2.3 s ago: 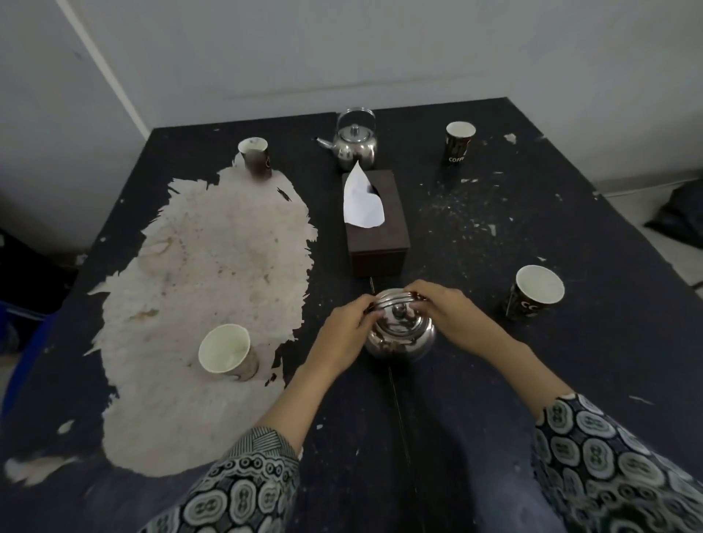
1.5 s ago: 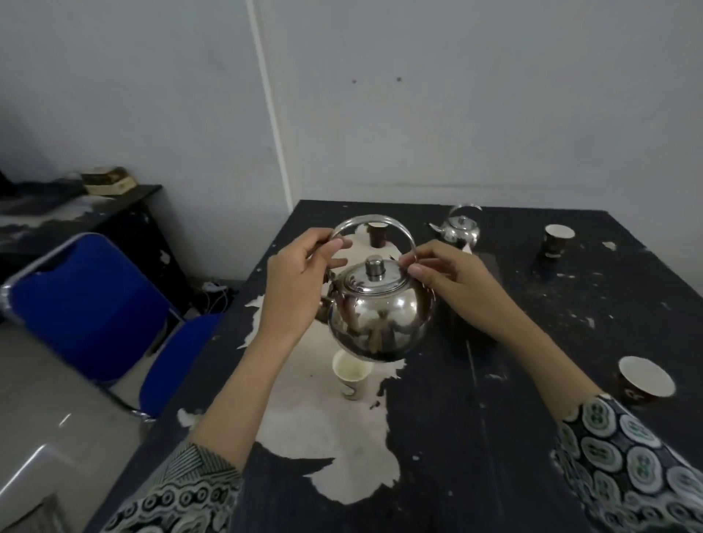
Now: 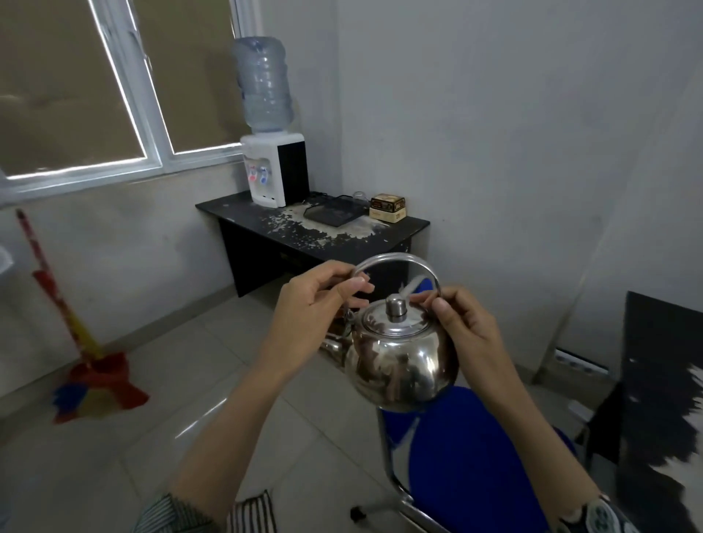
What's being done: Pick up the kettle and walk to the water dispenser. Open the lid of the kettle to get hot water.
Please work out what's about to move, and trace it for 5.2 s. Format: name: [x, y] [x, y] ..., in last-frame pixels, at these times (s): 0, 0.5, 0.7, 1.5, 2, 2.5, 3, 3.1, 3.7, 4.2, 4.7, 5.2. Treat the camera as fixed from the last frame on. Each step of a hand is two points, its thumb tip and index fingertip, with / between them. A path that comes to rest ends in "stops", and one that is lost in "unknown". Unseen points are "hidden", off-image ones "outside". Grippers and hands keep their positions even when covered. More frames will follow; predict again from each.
stainless steel kettle: [400, 357] [246, 240] [242, 217] [256, 164] [253, 161] [259, 179] [257, 186] stops
round steel kettle lid with knob: [395, 316] [257, 223] [250, 204] [258, 158] [256, 159] [262, 180] [260, 191] [261, 193] [262, 202] stops
left hand: [353, 277]/[364, 273] [233, 197]/[241, 200] [230, 185]/[235, 184] [244, 148]/[247, 148] [247, 150]/[248, 150] [256, 175]/[258, 175] [254, 188]/[255, 182] [254, 190]/[255, 185] [258, 197]/[261, 199] [259, 201]/[259, 195] stops
right hand: [423, 298]/[411, 304] [286, 215]/[276, 221] [274, 196]/[265, 203] [271, 153]/[266, 157] [268, 156]/[263, 158] [271, 182]/[269, 182] [269, 194]/[269, 193] [270, 196]/[269, 195] [268, 199]/[270, 196] [260, 199]/[265, 197] stops

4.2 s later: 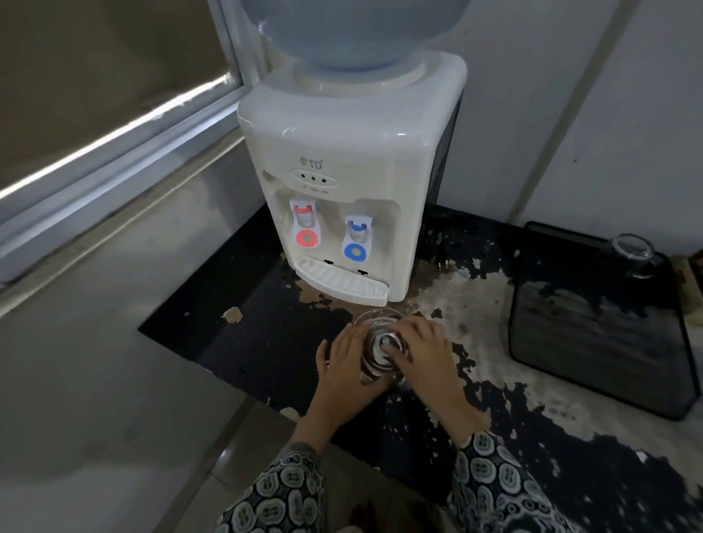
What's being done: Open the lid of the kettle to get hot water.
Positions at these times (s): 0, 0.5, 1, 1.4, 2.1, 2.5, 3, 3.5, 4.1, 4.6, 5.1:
stainless steel kettle: [380, 354] [380, 354] [380, 354] [380, 354] [380, 354] [384, 351] [372, 336] [351, 328] [301, 269] [298, 257] [293, 255]
round steel kettle lid with knob: [384, 347] [384, 346] [383, 341] [394, 334] [447, 362] stops
left hand: [396, 368]/[369, 321] [401, 369]/[372, 320] [392, 359]/[371, 320] [398, 363]/[375, 320] [396, 397]/[375, 322] [369, 389]/[376, 323] [371, 354]/[345, 331] [370, 372]/[322, 321] [330, 314]/[280, 256] [323, 298]/[296, 238] [315, 294]/[291, 239]
right hand: [385, 346]/[389, 325] [380, 340]/[385, 328] [386, 341]/[383, 325] [411, 329]/[403, 320] [438, 357]/[437, 343] [410, 320]/[403, 312] [391, 302]/[395, 311] [369, 320]/[381, 329] [323, 276]/[338, 292] [322, 258]/[322, 261] [309, 241]/[317, 257]

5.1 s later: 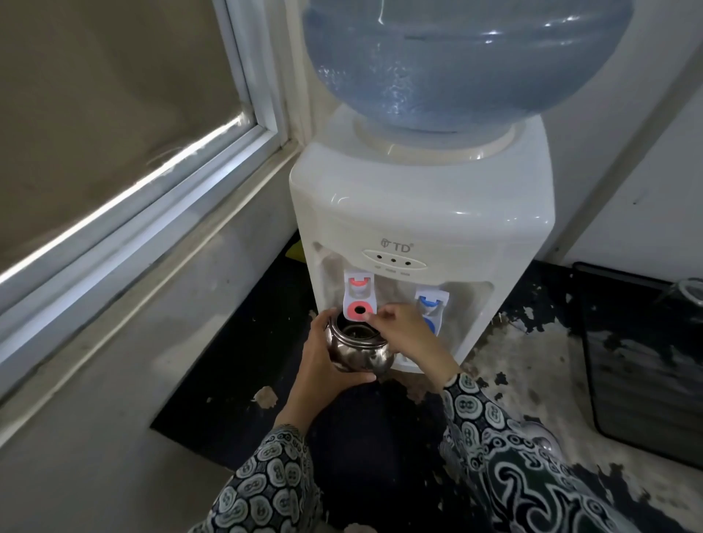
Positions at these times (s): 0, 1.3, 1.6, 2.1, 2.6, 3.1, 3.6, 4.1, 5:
right hand: [363, 314]/[375, 333] [388, 342]/[379, 329] [389, 339]/[379, 329] [386, 335]/[381, 330] [389, 336]/[380, 329] [389, 335]/[380, 329] [390, 334]/[381, 328] [390, 334]/[382, 327] [384, 291]/[376, 311]

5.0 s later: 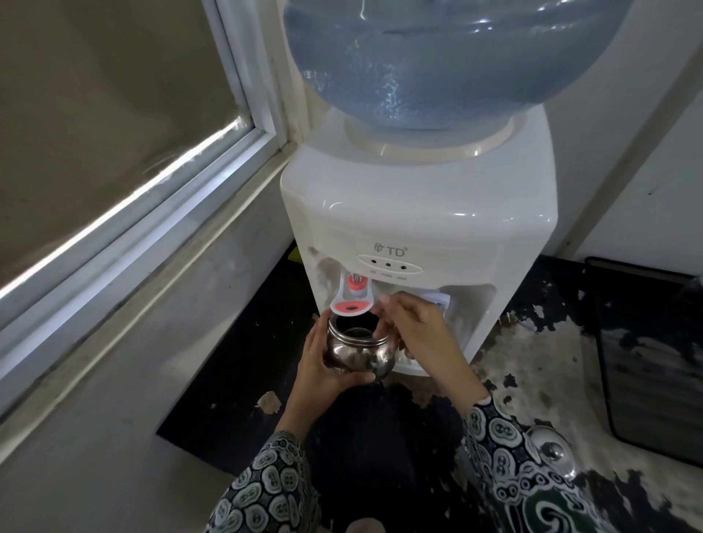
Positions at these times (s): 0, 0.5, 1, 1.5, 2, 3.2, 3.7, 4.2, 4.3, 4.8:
stainless steel kettle: [360, 345] [358, 349] [357, 348] [357, 351] [375, 391] [466, 469] [467, 467] [462, 471] stops
round steel kettle lid with knob: [552, 453] [552, 453] [552, 453] [552, 453] [552, 453] [547, 458] [557, 459] [498, 455] [484, 474] [473, 488]
left hand: [380, 381]/[335, 309] [379, 382]/[337, 312] [378, 382]/[333, 309] [378, 389]/[341, 321] [402, 439]/[357, 389] [498, 516]/[434, 442] [498, 521]/[439, 437] [497, 521]/[438, 436] [494, 521]/[435, 434] [489, 515]/[428, 438]
right hand: [382, 296]/[373, 317] [362, 304]/[371, 323] [374, 318]/[372, 320] [382, 338]/[396, 351] [390, 399]/[409, 386] [536, 439]/[524, 423] [549, 441]/[545, 430] [490, 440]/[476, 423] [477, 457]/[463, 440] [458, 476]/[439, 455]

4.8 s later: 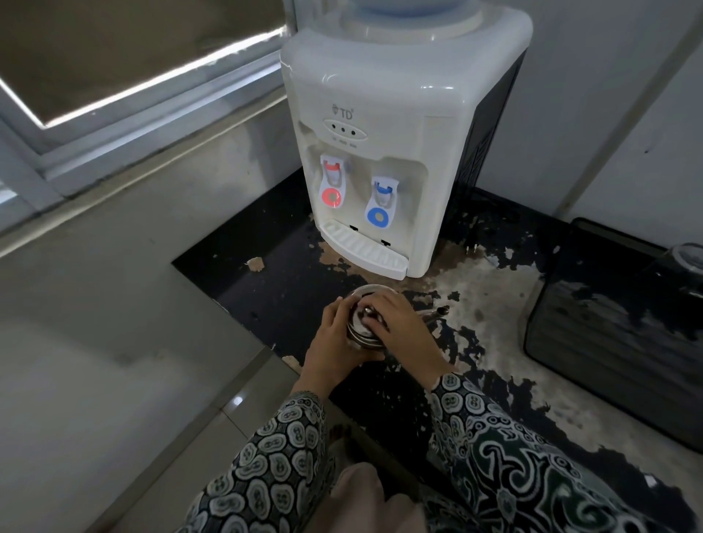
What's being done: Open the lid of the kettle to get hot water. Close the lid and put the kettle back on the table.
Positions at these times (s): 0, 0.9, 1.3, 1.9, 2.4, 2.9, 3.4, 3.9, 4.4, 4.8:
stainless steel kettle: [373, 323] [373, 323] [372, 321] [377, 319] [379, 319] [404, 352] outside hidden hidden hidden
round steel kettle lid with knob: [369, 319] [368, 317] [374, 307] [378, 309] [385, 312] [419, 351] outside hidden hidden hidden
left hand: [385, 358]/[358, 298] [378, 349]/[360, 298] [365, 318]/[361, 299] [364, 301]/[352, 309] [380, 289]/[363, 296] [414, 323]/[432, 325] outside unknown
right hand: [366, 317]/[358, 304] [358, 329]/[361, 308] [390, 330]/[384, 312] [381, 309]/[391, 287] [374, 335]/[413, 288] [427, 306]/[418, 312] outside unknown

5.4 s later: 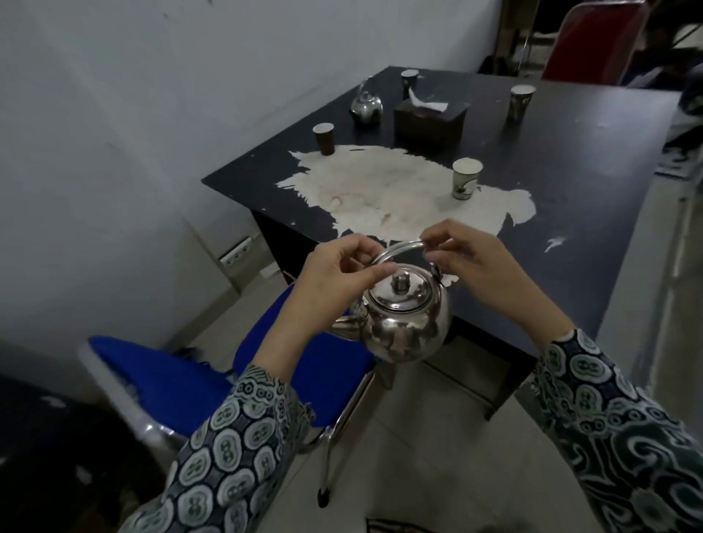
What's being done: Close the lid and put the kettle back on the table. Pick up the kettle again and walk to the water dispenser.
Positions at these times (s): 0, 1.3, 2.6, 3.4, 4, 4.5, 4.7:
stainless steel kettle: [403, 316] [535, 175] [509, 162] [513, 158] [513, 158] hidden hidden
round steel kettle lid with knob: [401, 288] [542, 151] [514, 144] [518, 142] [518, 142] hidden hidden
left hand: [397, 269]/[388, 268] [568, 112]/[568, 107] [535, 115]/[540, 102] [495, 97]/[500, 91] [400, 117]/[392, 116] [374, 150]/[356, 150] [375, 157]/[356, 155]
right hand: [425, 256]/[419, 249] [578, 107]/[577, 99] [539, 112]/[536, 106] [513, 84]/[517, 78] [438, 66]/[434, 65] [396, 85]/[388, 79] [386, 88]/[374, 75]

